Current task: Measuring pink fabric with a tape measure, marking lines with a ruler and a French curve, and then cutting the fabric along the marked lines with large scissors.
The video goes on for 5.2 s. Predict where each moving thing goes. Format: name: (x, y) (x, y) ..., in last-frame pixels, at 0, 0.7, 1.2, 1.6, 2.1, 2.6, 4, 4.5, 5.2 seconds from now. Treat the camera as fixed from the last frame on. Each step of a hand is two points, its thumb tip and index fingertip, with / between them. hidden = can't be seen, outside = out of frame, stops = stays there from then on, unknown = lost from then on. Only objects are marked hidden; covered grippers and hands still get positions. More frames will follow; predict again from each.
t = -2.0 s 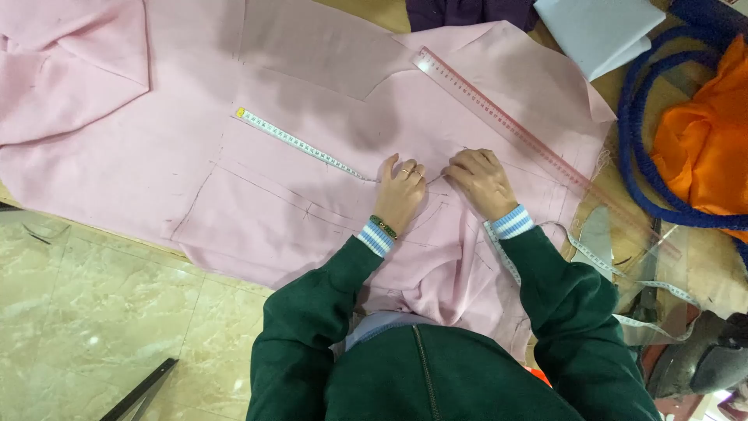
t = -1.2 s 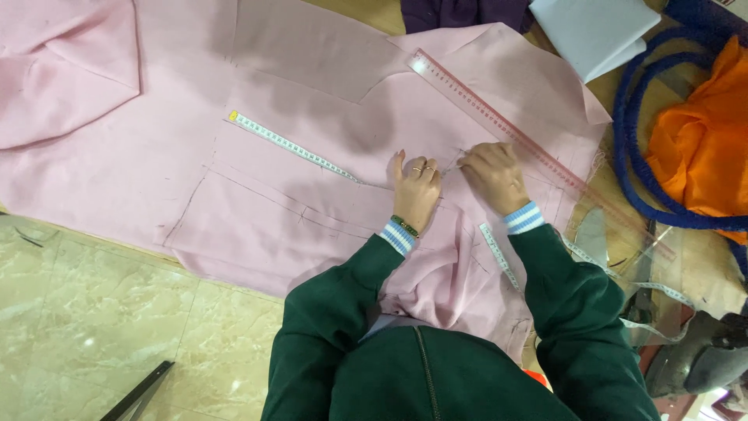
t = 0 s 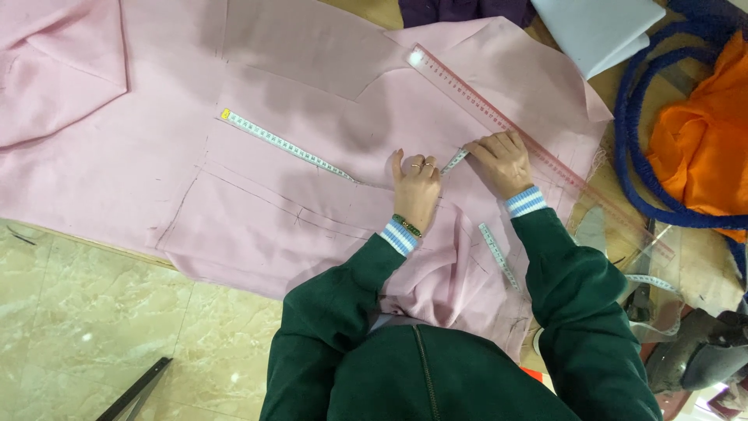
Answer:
white tape measure: (451, 164) (454, 163) (454, 163) (455, 163) (455, 165) (453, 165) (462, 160) (476, 153) (503, 154)
left hand: (437, 166)/(436, 171) (437, 168)/(436, 173) (437, 167)/(436, 174) (437, 168)/(439, 176) (438, 180)/(441, 185) (438, 189)/(441, 188) (441, 183)/(444, 173) (446, 178)/(458, 163) (446, 173)/(458, 159)
right hand: (466, 145)/(469, 149) (470, 157)/(467, 154) (461, 159)/(469, 153) (465, 157)/(471, 152) (464, 159)/(470, 151) (463, 149)/(475, 145) (468, 167)/(463, 165) (476, 170)/(469, 164) (608, 336)/(617, 334)

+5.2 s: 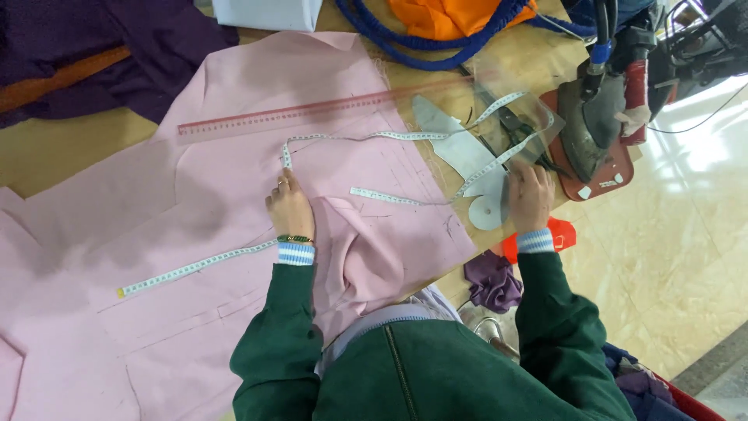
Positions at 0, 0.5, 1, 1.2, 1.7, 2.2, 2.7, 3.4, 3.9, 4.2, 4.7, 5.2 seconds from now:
white tape measure: (306, 137) (296, 145) (292, 153) (292, 154) (292, 155) (292, 153) (290, 156) (382, 205) (388, 201) stops
long clear red ruler: (327, 111) (327, 111) (327, 111) (327, 111) (327, 111) (327, 111) (327, 111) (343, 109) (342, 132) (344, 138) (327, 149) (323, 153)
black marking pencil: (514, 167) (497, 142) (330, 144) (303, 154) (302, 156) (300, 156) (299, 138) (391, 91) (385, 106) (393, 112) (380, 117) (413, 103)
left hand: (288, 187)/(287, 170) (295, 191)/(290, 174) (292, 193)/(289, 176) (294, 193)/(291, 179) (292, 193)/(287, 174) (293, 191)/(288, 173) (291, 192)/(285, 174) (380, 271)/(372, 260) (327, 227)/(313, 200) (318, 205)/(281, 184) (306, 200)/(268, 187) (309, 201)/(270, 189)
right hand: (509, 174)/(514, 167) (490, 146)/(501, 143) (327, 143)/(322, 146) (291, 153)/(297, 154) (289, 154)/(297, 159) (287, 154)/(295, 160) (299, 139)/(296, 145) (394, 111)/(383, 87) (389, 125)/(377, 105) (398, 130)/(376, 111) (383, 137)/(365, 118) (406, 121)/(396, 103)

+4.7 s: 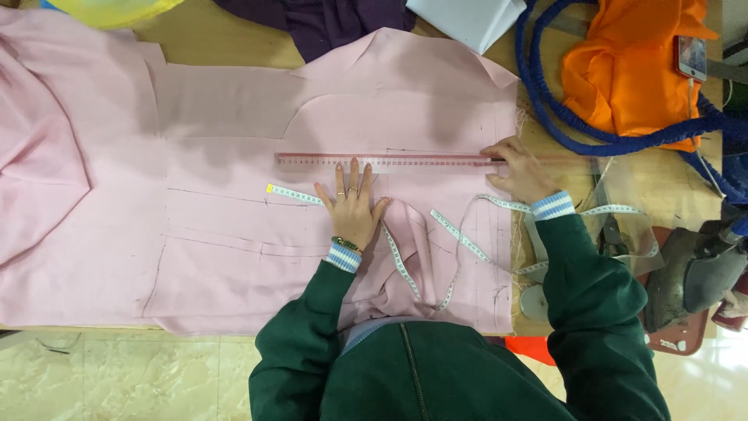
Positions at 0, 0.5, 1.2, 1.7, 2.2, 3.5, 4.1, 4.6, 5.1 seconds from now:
black marking pencil: (497, 160) (535, 165) (535, 167) (533, 161) (413, 152) (430, 149) (511, 122) (443, 147) (511, 151)
left hand: (392, 195)/(369, 165) (394, 197)/(369, 168) (397, 194)/(380, 167) (421, 200)/(406, 167) (427, 202)/(406, 169) (436, 199)/(416, 166) (476, 205)/(455, 168) (482, 212)/(465, 176) (483, 212)/(466, 167)
right hand: (488, 178)/(483, 153) (517, 176)/(518, 156) (519, 175)/(518, 155) (517, 166)/(520, 150) (407, 151)/(400, 153) (420, 147)/(416, 149) (521, 116)/(504, 120) (444, 143)/(437, 144) (514, 147)/(511, 146)

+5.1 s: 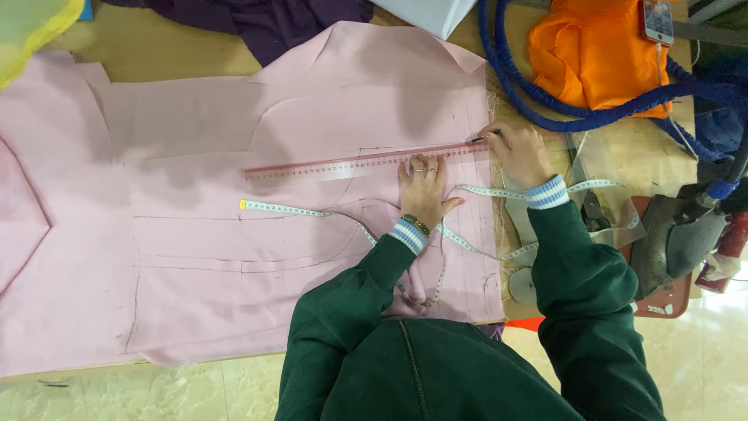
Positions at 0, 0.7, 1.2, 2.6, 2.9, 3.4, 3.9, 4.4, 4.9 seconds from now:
black marking pencil: (482, 138) (397, 147) (433, 129) (504, 151) (506, 152) (505, 152) (437, 136) (466, 152) (462, 153)
left hand: (461, 201)/(439, 158) (448, 198)/(440, 184) (459, 204)/(437, 168) (416, 201)/(390, 167) (415, 200)/(390, 167) (415, 202)/(390, 167) (413, 205)/(390, 170) (426, 210)/(409, 183) (418, 213)/(397, 176)
right hand: (484, 134)/(481, 133) (389, 149)/(395, 154) (426, 133)/(418, 132) (486, 166)/(489, 142) (486, 163)/(489, 141) (481, 155)/(486, 137) (432, 128)/(431, 137) (462, 169)/(453, 145) (464, 167)/(449, 146)

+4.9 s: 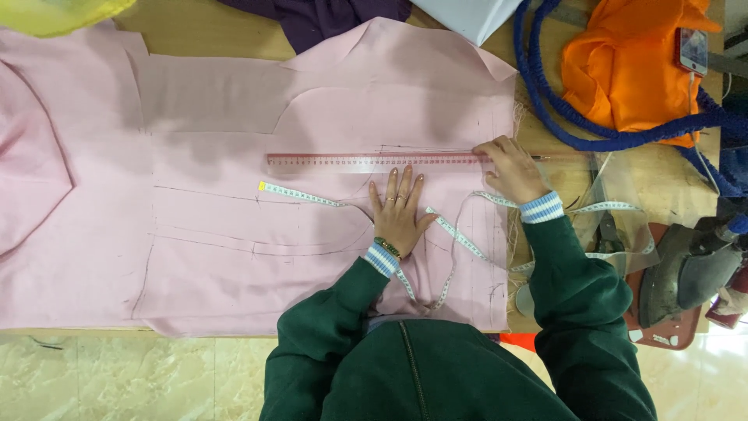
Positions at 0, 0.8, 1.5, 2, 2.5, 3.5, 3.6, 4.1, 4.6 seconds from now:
white tape measure: (455, 233) (455, 233) (455, 233) (455, 233) (455, 233) (454, 233) (469, 242) (517, 240) (518, 234)
long clear red ruler: (427, 161) (426, 139) (420, 118) (410, 118) (581, 241) (543, 202) stops
black marking pencil: (489, 160) (501, 150) (514, 141) (520, 159) hidden hidden hidden (572, 277) hidden
left hand: (438, 215)/(422, 176) (448, 226)/(436, 186) (430, 215)/(404, 174) (442, 264)/(431, 223) (399, 292)/(397, 257) (343, 314)/(349, 288) (341, 317)/(349, 292) (347, 322)/(363, 298) (345, 308)/(354, 283)
right hand: (488, 175)/(476, 152) (486, 161)/(483, 138) (504, 153)/(501, 126) (503, 162)/(506, 137) (560, 236)/(575, 217) (389, 246)/(396, 244) (424, 239)/(429, 233) (567, 268)/(573, 263) (556, 281)/(563, 290)

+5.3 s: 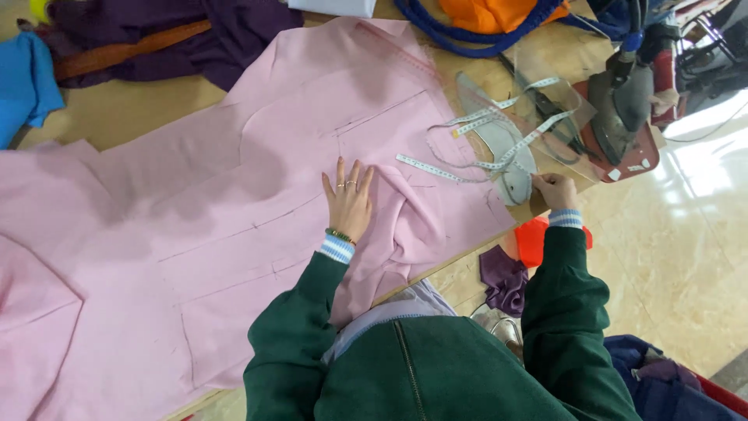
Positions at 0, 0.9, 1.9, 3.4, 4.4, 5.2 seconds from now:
white tape measure: (482, 143) (526, 128) (490, 90) stops
black marking pencil: hidden (601, 195) hidden (396, 165) (410, 174) (411, 176)
gray French curve: (505, 140) (579, 139) (539, 147) (312, 163) stops
left hand: (366, 196)/(372, 169) (370, 174)/(377, 172) (382, 230)/(378, 209) (291, 203)/(283, 184) stops
right hand: (529, 176)/(534, 181) (623, 150)/(624, 153) (623, 147)/(625, 141) (382, 140)/(373, 117) (416, 139)/(393, 135) (399, 159)/(383, 155)

